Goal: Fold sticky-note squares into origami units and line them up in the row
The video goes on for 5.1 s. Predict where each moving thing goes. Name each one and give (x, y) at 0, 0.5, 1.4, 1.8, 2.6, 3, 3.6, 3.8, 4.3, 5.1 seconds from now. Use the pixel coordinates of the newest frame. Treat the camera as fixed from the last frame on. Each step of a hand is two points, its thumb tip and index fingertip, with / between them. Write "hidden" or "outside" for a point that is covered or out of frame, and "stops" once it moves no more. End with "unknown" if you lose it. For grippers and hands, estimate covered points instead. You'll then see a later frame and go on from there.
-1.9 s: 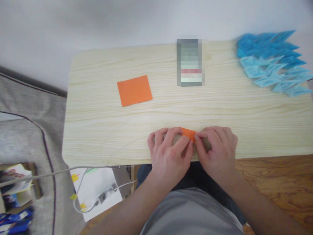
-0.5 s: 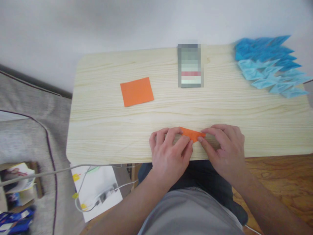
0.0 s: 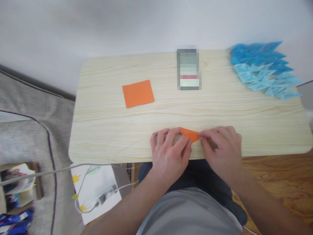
left hand: (189, 144)/(189, 142) (187, 141)/(190, 133) (187, 135)/(188, 136) (187, 135)/(188, 136) (187, 138)/(186, 135) (182, 135)/(182, 134) (176, 132)/(179, 130) (180, 136)/(184, 130) (181, 139)/(188, 133) (182, 140)/(189, 136)
right hand: (202, 137)/(201, 136) (195, 141)/(192, 138) (194, 142)/(194, 140) (192, 143)/(194, 140) (191, 143)/(190, 134) (191, 142)/(190, 135) (189, 139)/(190, 135) (188, 139)/(192, 126) (189, 139)/(196, 134) (196, 140)/(194, 135)

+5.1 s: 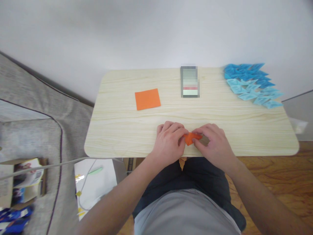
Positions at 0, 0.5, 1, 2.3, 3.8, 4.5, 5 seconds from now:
folded orange paper: (191, 138) (190, 139) (189, 140) (188, 149) (188, 131) (186, 127) (186, 127)
left hand: (183, 138)/(189, 135) (184, 138)/(190, 135) (185, 138)/(191, 135) (180, 156)/(183, 146) (182, 136)/(185, 132) (180, 130)/(179, 131) (180, 131)/(178, 131)
right hand: (196, 139)/(194, 134) (195, 139)/(195, 137) (195, 140)/(193, 137) (196, 158)/(197, 148) (195, 132)/(195, 127) (195, 133)/(192, 131) (194, 130)/(195, 130)

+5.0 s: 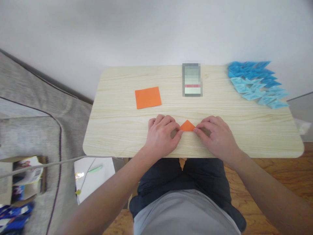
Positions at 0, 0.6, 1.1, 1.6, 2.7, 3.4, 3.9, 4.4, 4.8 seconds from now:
folded orange paper: (187, 127) (188, 126) (188, 126) (188, 126) (187, 126) (189, 127) (188, 124) (193, 67) (204, 16)
left hand: (181, 131)/(179, 131) (182, 129)/(178, 130) (182, 128)/(178, 129) (177, 128)/(183, 129) (176, 128)/(181, 124) (181, 129)/(191, 122) (179, 128)/(192, 120) (190, 80)/(193, 77) (194, 19)/outside
right hand: (196, 130)/(197, 130) (196, 129)/(199, 129) (195, 129)/(199, 130) (199, 130)/(194, 129) (197, 137)/(191, 131) (199, 130)/(199, 127) (201, 127)/(200, 127) (206, 73)/(212, 66) (217, 23)/(220, 11)

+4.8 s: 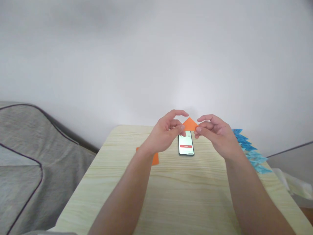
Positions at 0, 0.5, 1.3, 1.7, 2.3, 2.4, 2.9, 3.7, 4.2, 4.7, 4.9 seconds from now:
folded orange paper: (190, 125) (189, 127) (192, 128) (192, 127) (193, 127) (193, 126) (194, 126) (195, 126) (196, 126) (196, 127) (202, 129)
left hand: (184, 128)/(188, 116) (186, 122)/(185, 122) (187, 121)/(187, 122) (188, 121)/(187, 122) (195, 125)/(189, 122) (195, 124)/(190, 122) (195, 124)/(190, 120) (196, 124)/(191, 121) (196, 126)/(191, 122) (192, 121)/(192, 119) (193, 121)/(196, 121)
right hand: (198, 129)/(198, 121) (197, 128)/(199, 115) (198, 130)/(202, 114) (199, 130)/(200, 117) (199, 131)/(200, 117) (199, 131)/(200, 117) (199, 130)/(201, 115) (199, 131)/(202, 114) (200, 130)/(202, 115) stops

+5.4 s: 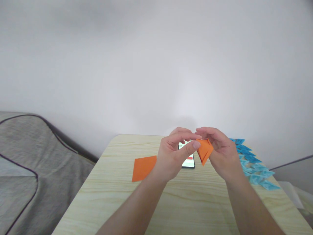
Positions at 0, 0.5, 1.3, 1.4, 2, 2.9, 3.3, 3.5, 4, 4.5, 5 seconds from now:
folded orange paper: (204, 149) (203, 149) (193, 146) (192, 146) (194, 140) (196, 140) (196, 140) (196, 142) (196, 146) (196, 143) (200, 143)
left hand: (202, 144)/(202, 140) (199, 143)/(199, 141) (191, 137)/(189, 141) (192, 136)/(191, 139) (193, 139)/(190, 133) (196, 146)/(196, 144) (195, 140)/(195, 139) (194, 139)/(193, 140) (195, 141)/(194, 143) (194, 139)/(191, 147) (196, 139)/(190, 147)
right hand: (198, 143)/(198, 132) (201, 143)/(200, 138) (195, 146)/(193, 145) (194, 145)/(193, 148) (198, 140)/(194, 140) (199, 146)/(199, 140) (201, 141)/(199, 138) (200, 140)/(199, 140) (200, 141)/(199, 138) (198, 142)/(197, 146) (194, 148)/(196, 154)

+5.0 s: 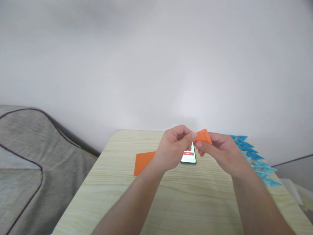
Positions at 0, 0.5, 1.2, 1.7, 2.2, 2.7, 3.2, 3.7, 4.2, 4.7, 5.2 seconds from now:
folded orange paper: (203, 138) (199, 138) (197, 134) (199, 136) (201, 137) (209, 148) (213, 189) (198, 209) (194, 212) stops
left hand: (200, 134)/(193, 143) (197, 133)/(192, 141) (194, 135)/(191, 142) (195, 136)/(194, 143) (197, 136)/(196, 137) (206, 147)/(206, 148) (211, 197)/(208, 182) (193, 215)/(197, 210) (189, 214)/(190, 213) (189, 207)/(186, 211) (190, 207)/(185, 209)
right hand: (197, 143)/(199, 150) (201, 140)/(195, 145) (204, 139)/(204, 148) (202, 140)/(201, 145) (204, 141)/(203, 133) (215, 153)/(213, 148) (221, 195)/(218, 183) (205, 216)/(201, 206) (203, 217)/(199, 213) (201, 210)/(203, 208) (201, 208)/(203, 209)

